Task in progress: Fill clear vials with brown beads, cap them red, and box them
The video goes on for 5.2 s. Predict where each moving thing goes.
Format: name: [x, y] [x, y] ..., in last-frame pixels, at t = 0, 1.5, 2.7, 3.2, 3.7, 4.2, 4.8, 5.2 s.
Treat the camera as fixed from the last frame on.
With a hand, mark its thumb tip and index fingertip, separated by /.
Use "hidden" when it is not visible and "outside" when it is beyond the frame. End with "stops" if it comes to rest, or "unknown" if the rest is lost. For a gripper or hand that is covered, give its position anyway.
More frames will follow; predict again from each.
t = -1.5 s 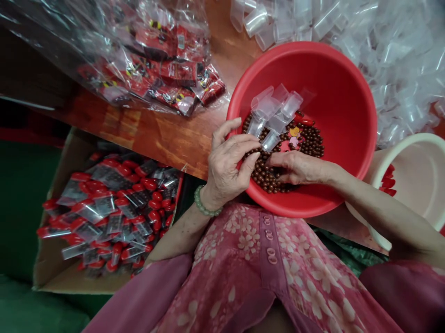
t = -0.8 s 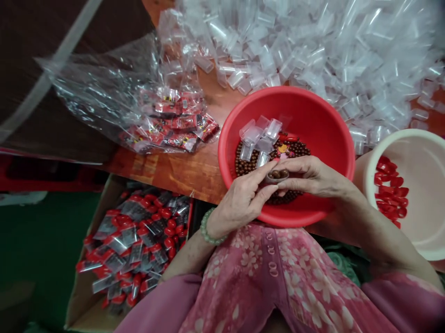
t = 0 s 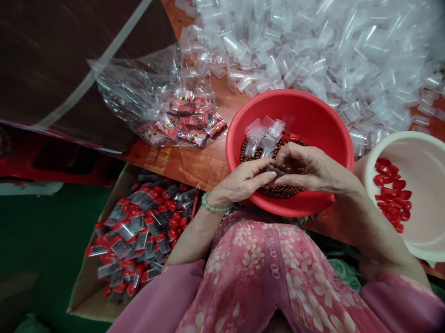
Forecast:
clear vial of brown beads: [276, 170] [265, 155] [270, 161] [273, 160] [264, 166] [265, 160] [265, 163] [268, 165]
red cap: [291, 137] [278, 142] [281, 157] [287, 160] [274, 158] [269, 153] [266, 153] [271, 156]
left hand: [279, 174]/[282, 176] [276, 166]/[273, 151] [276, 168]/[279, 164] [274, 154]/[271, 170] [277, 177]/[287, 158] [274, 163]/[282, 160] [271, 165]/[276, 147] [275, 169]/[279, 164]
right hand: [272, 181]/[282, 172] [288, 148]/[283, 147] [290, 167]/[290, 171] [277, 169]/[277, 164] [274, 171]/[264, 145] [257, 175]/[267, 138] [259, 174]/[262, 146] [267, 177]/[263, 146]

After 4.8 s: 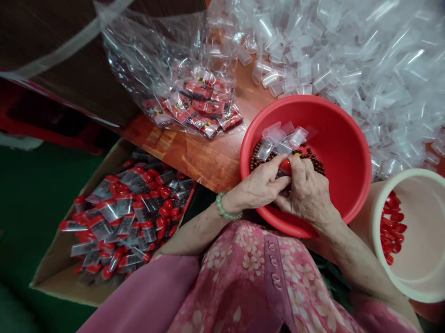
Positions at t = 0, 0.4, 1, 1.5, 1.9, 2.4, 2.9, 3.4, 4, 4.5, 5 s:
clear vial of brown beads: [282, 175] [286, 178] [286, 180] [288, 183] [286, 183] [282, 178] [286, 188] [289, 194] [285, 190] [284, 194] [144, 183]
red cap: [286, 165] [292, 169] [292, 172] [295, 179] [291, 176] [286, 170] [293, 170] [293, 179] [289, 173] hidden hidden
left hand: [289, 179]/[296, 160] [293, 185]/[298, 180] [294, 185]/[294, 183] [294, 188]/[301, 170] [294, 189]/[305, 164] [293, 183]/[306, 154] [320, 221]/[314, 152] [330, 223]/[301, 163] [283, 151]/[308, 160] [289, 166]/[306, 175] [143, 179]/[147, 176]
right hand: [273, 185]/[284, 157] [280, 189]/[288, 158] [275, 197]/[284, 163] [293, 185]/[282, 179] [274, 206]/[286, 158] [273, 189]/[286, 152] [279, 204]/[295, 155] [294, 206]/[294, 168] [269, 205]/[285, 162] [265, 208]/[280, 166] [305, 140]/[305, 140]

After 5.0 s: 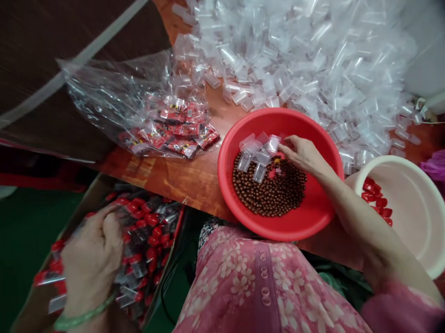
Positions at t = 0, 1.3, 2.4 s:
left hand: [120, 214]/[126, 209] [260, 155]/[261, 156] [273, 205]/[278, 171]
right hand: [279, 147]/[280, 146] [289, 175]/[283, 173] [272, 203]/[261, 184]

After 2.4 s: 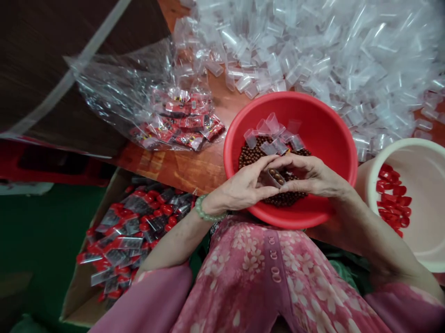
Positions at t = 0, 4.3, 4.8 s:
clear vial of brown beads: [273, 178] [259, 167] [257, 164]
left hand: [280, 193]/[285, 159] [270, 173]/[266, 164] [268, 170]/[266, 160]

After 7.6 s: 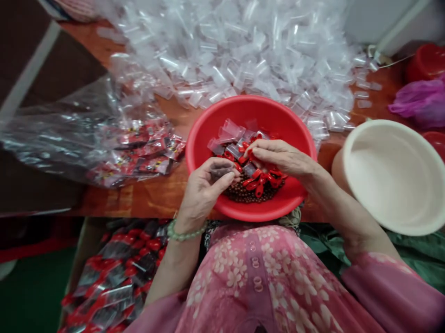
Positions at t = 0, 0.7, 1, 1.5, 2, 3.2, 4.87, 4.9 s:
clear vial of brown beads: [221, 173] [228, 176] [214, 173] [226, 175] [235, 179] [239, 178] [80, 301] [78, 303]
red cap: [250, 153] [246, 154] [230, 163] [247, 158] [237, 168] [243, 169] hidden hidden
left hand: [239, 173]/[234, 166] [251, 176]/[238, 175] [230, 174]/[229, 169] [242, 182]/[239, 170] [253, 186]/[249, 179] [254, 184]/[252, 179] [103, 285]/[98, 302] [100, 280]/[96, 293]
right hand: [248, 152]/[254, 162] [244, 158]/[243, 153] [242, 176]/[223, 170] [246, 166]/[240, 157] [241, 173]/[235, 167] [245, 178]/[238, 172] [234, 175]/[226, 172] [237, 174]/[231, 173]

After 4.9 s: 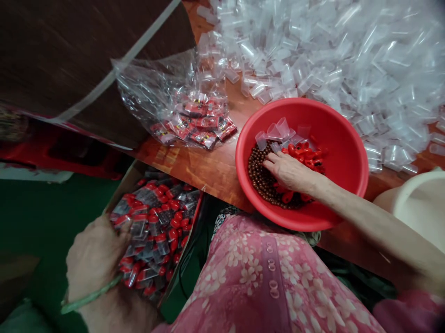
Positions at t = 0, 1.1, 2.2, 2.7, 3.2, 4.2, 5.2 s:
clear vial of brown beads: hidden hidden [269, 175] [275, 166] [271, 163] [265, 157] [266, 166]
left hand: [140, 215]/[132, 223] [266, 163]/[271, 162] [250, 155]/[260, 152] [270, 178]/[276, 144] [270, 172]/[278, 149] [269, 163]/[270, 153] [289, 171]/[276, 162]
right hand: [272, 173]/[265, 169] [285, 181]/[289, 174] [262, 185]/[255, 174] [271, 180]/[263, 167] [277, 173]/[269, 161] [286, 186]/[285, 185] [309, 163]/[312, 154]

